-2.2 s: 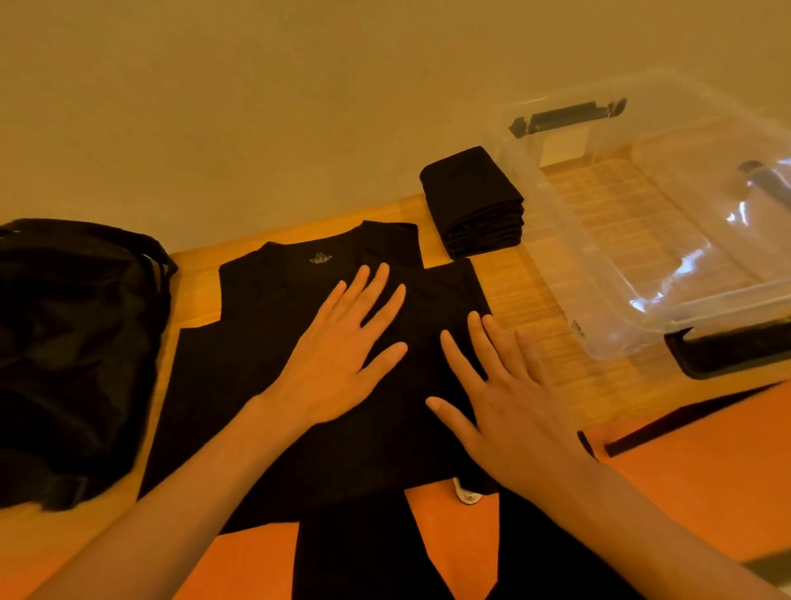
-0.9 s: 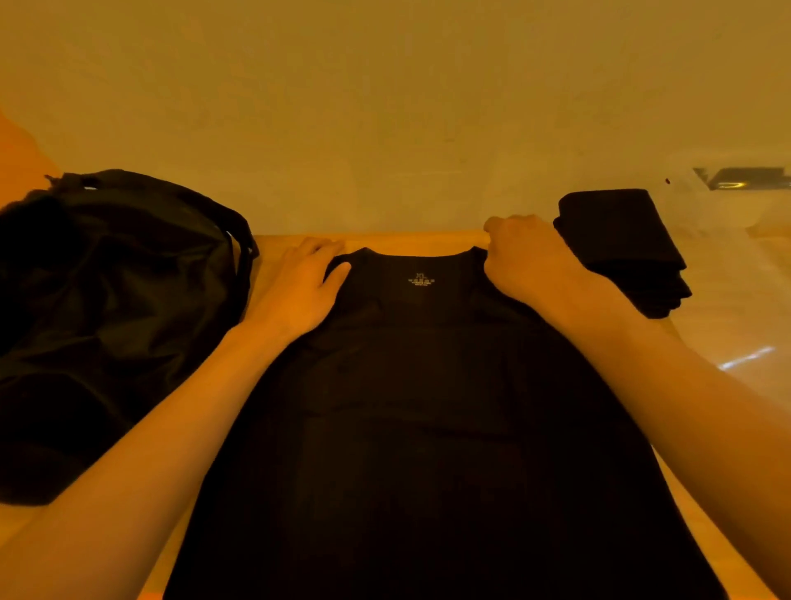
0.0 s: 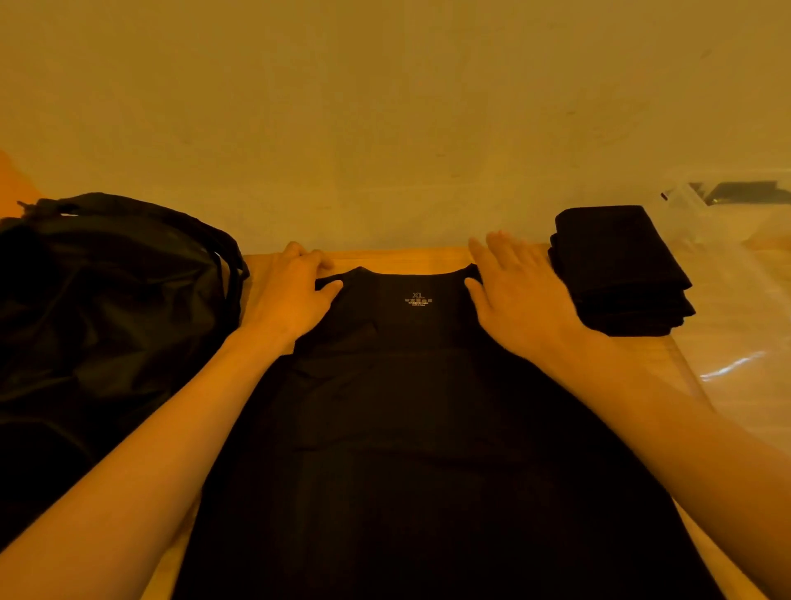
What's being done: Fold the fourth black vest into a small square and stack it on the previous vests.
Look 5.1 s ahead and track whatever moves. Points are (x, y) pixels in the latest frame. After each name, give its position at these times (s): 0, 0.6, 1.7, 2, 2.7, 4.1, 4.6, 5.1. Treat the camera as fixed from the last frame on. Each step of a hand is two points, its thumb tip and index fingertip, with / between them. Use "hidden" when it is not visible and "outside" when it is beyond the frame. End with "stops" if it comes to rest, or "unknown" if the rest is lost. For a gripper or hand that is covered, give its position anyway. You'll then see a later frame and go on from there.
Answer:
black vest: (426, 439) (427, 439) (430, 449) (429, 448) (438, 498) (438, 480) stops
left hand: (339, 280)/(329, 267) (340, 283)/(337, 270) (342, 252)/(336, 258) (331, 252)/(323, 259) (340, 444)/(336, 434) (391, 485)/(333, 397) (381, 523)/(281, 454) (384, 542)/(289, 460)
right hand: (468, 278)/(476, 240) (483, 274)/(486, 258) (481, 243)/(481, 245) (488, 233)/(489, 231) (539, 410)/(518, 392) (515, 396)/(520, 336) (297, 368)/(284, 320) (298, 352)/(284, 311)

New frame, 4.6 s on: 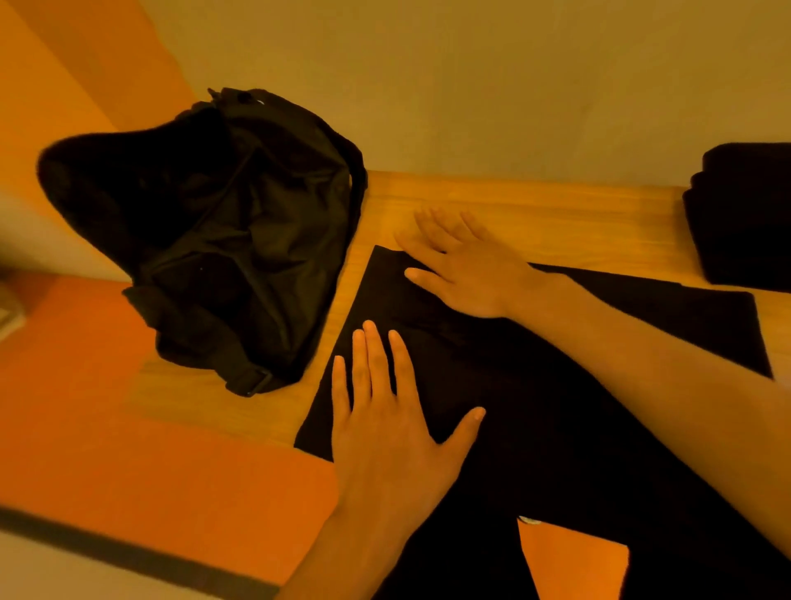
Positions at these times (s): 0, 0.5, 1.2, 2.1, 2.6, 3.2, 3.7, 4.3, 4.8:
black vest: (531, 384) (531, 384) (531, 384) (531, 384) (531, 384) (531, 384) (541, 386) (553, 420) (545, 371)
left hand: (477, 402)/(391, 335) (479, 417)/(396, 343) (497, 364)/(448, 280) (752, 379)/(771, 315) (756, 373)/(771, 295) (427, 469)/(428, 369) unknown
right hand: (411, 267)/(401, 225) (410, 256)/(399, 221) (634, 343)/(648, 287) (729, 452)/(787, 396) (756, 459)/(782, 384) (694, 485)/(716, 398) (785, 586)/(758, 516) outside outside

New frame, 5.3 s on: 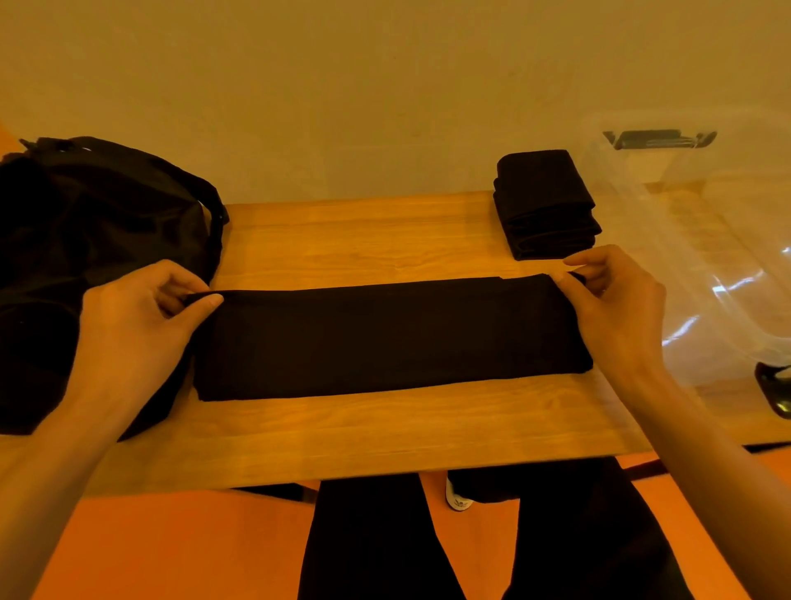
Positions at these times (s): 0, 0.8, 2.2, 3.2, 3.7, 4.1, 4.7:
black vest: (389, 336) (394, 329) (402, 330) (419, 323) (426, 327) (423, 323) (428, 321)
left hand: (221, 299)/(213, 296) (241, 291)/(224, 286) (345, 334)/(301, 285) (388, 298)/(334, 258) (408, 283)/(391, 232) (390, 252)/(369, 209) (376, 234)/(363, 198)
right hand: (557, 269)/(568, 258) (532, 266)/(542, 265) (445, 320)/(455, 271) (469, 363)/(447, 307) (418, 388)/(448, 346) (407, 414)/(393, 335) (387, 426)/(391, 366)

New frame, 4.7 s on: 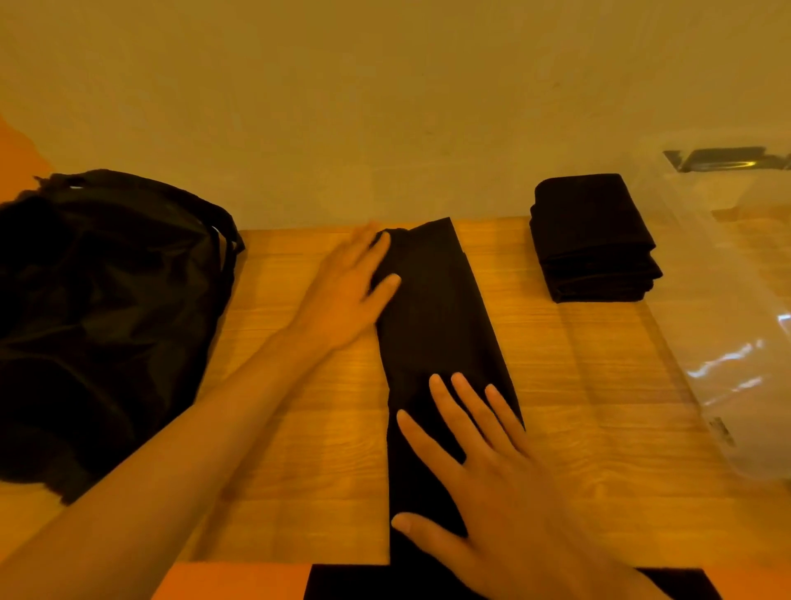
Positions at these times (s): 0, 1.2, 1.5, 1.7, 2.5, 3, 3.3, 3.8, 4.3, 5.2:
black vest: (447, 377) (446, 378) (447, 366) (447, 361) (445, 357) (445, 355) (445, 357) (446, 362) (447, 366) (446, 384)
left hand: (395, 270)/(383, 228) (399, 227)/(407, 219) (393, 214)/(397, 229) (388, 222)/(390, 232) (377, 220)/(384, 219) (399, 221)/(401, 227) (411, 223)/(415, 217) (407, 226)/(399, 222) (420, 242)/(419, 240) (399, 237)/(365, 216)
right hand: (394, 506)/(405, 424) (460, 212)/(459, 228) (468, 209)/(469, 215) (471, 209)/(470, 215) (471, 211)/(472, 218) (471, 214)/(471, 220) (474, 217)/(471, 224) (469, 219)/(471, 226) (437, 238)/(431, 232) (451, 234)/(483, 204)

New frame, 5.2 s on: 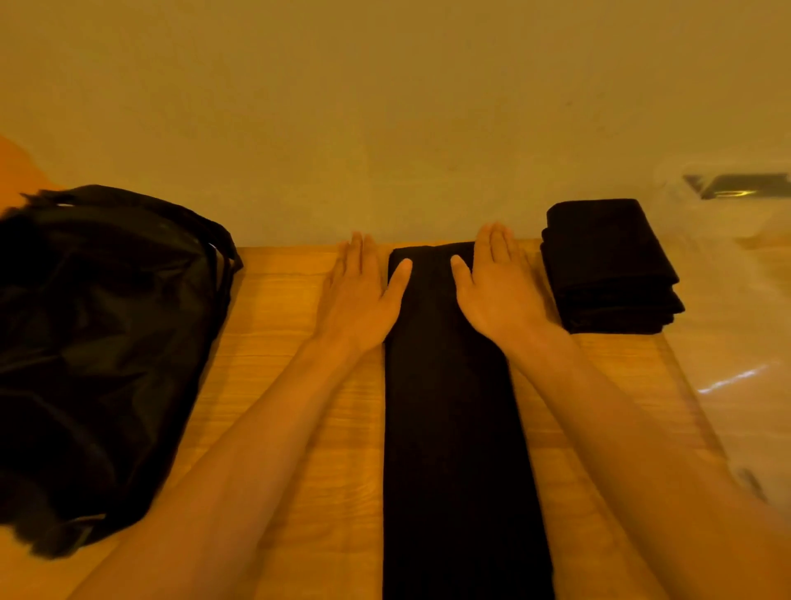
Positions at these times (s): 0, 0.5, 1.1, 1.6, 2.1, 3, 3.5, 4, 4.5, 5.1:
black vest: (451, 414) (451, 414) (451, 414) (451, 425) (454, 438) (450, 405) (452, 401) (451, 404) stops
left hand: (404, 260)/(369, 236) (430, 395)/(408, 330) outside/(431, 574) outside/(442, 587) outside (407, 409)/(400, 437) (409, 407)/(389, 390) (403, 414)/(381, 400) (450, 489)/(434, 405) (431, 503)/(420, 404)
right hand: (459, 257)/(492, 226) (474, 377)/(498, 321) outside/(499, 533) outside/(497, 576) outside/(504, 599) (506, 411)/(502, 407) (499, 411)/(507, 422) (502, 408)/(512, 417) (454, 487)/(463, 406) (480, 503)/(491, 405)

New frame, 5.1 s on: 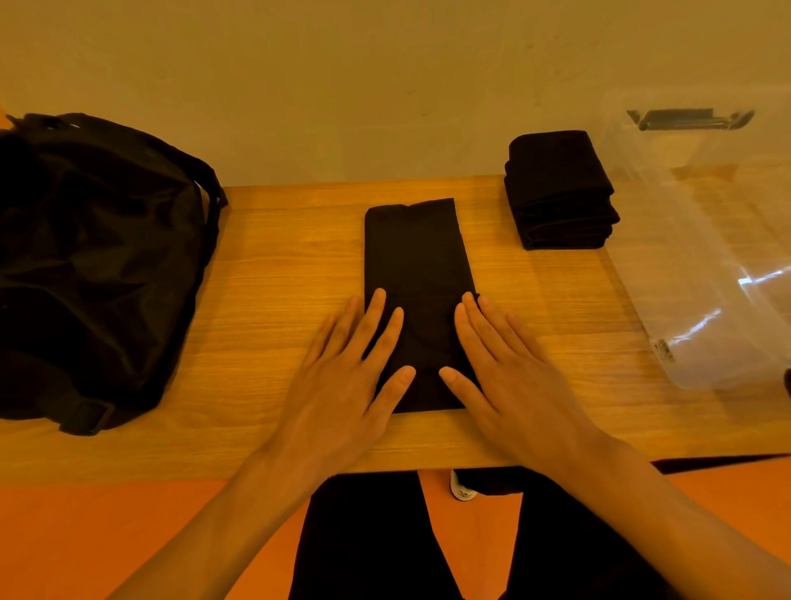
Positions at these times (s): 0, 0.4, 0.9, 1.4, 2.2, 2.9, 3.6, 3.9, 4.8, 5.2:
black vest: (423, 303) (423, 303) (425, 304) (424, 298) (429, 322) (427, 323) (427, 321) (427, 326) (427, 331) (427, 335)
left hand: (407, 363)/(398, 301) (383, 221)/(360, 202) (391, 222)/(374, 211) (392, 221)/(381, 188) (356, 282)/(388, 274) (394, 288)/(400, 277) (387, 360)/(370, 380) (388, 370)/(376, 387) (378, 317)/(373, 320) (386, 308)/(395, 295)
right hand: (447, 365)/(458, 301) (443, 224)/(466, 200) (424, 218)/(452, 200) (422, 211)/(440, 201) (486, 282)/(452, 279) (491, 276)/(460, 263) (469, 349)/(492, 318) (480, 367)/(499, 334) (472, 315)/(479, 287) (451, 310)/(445, 291)

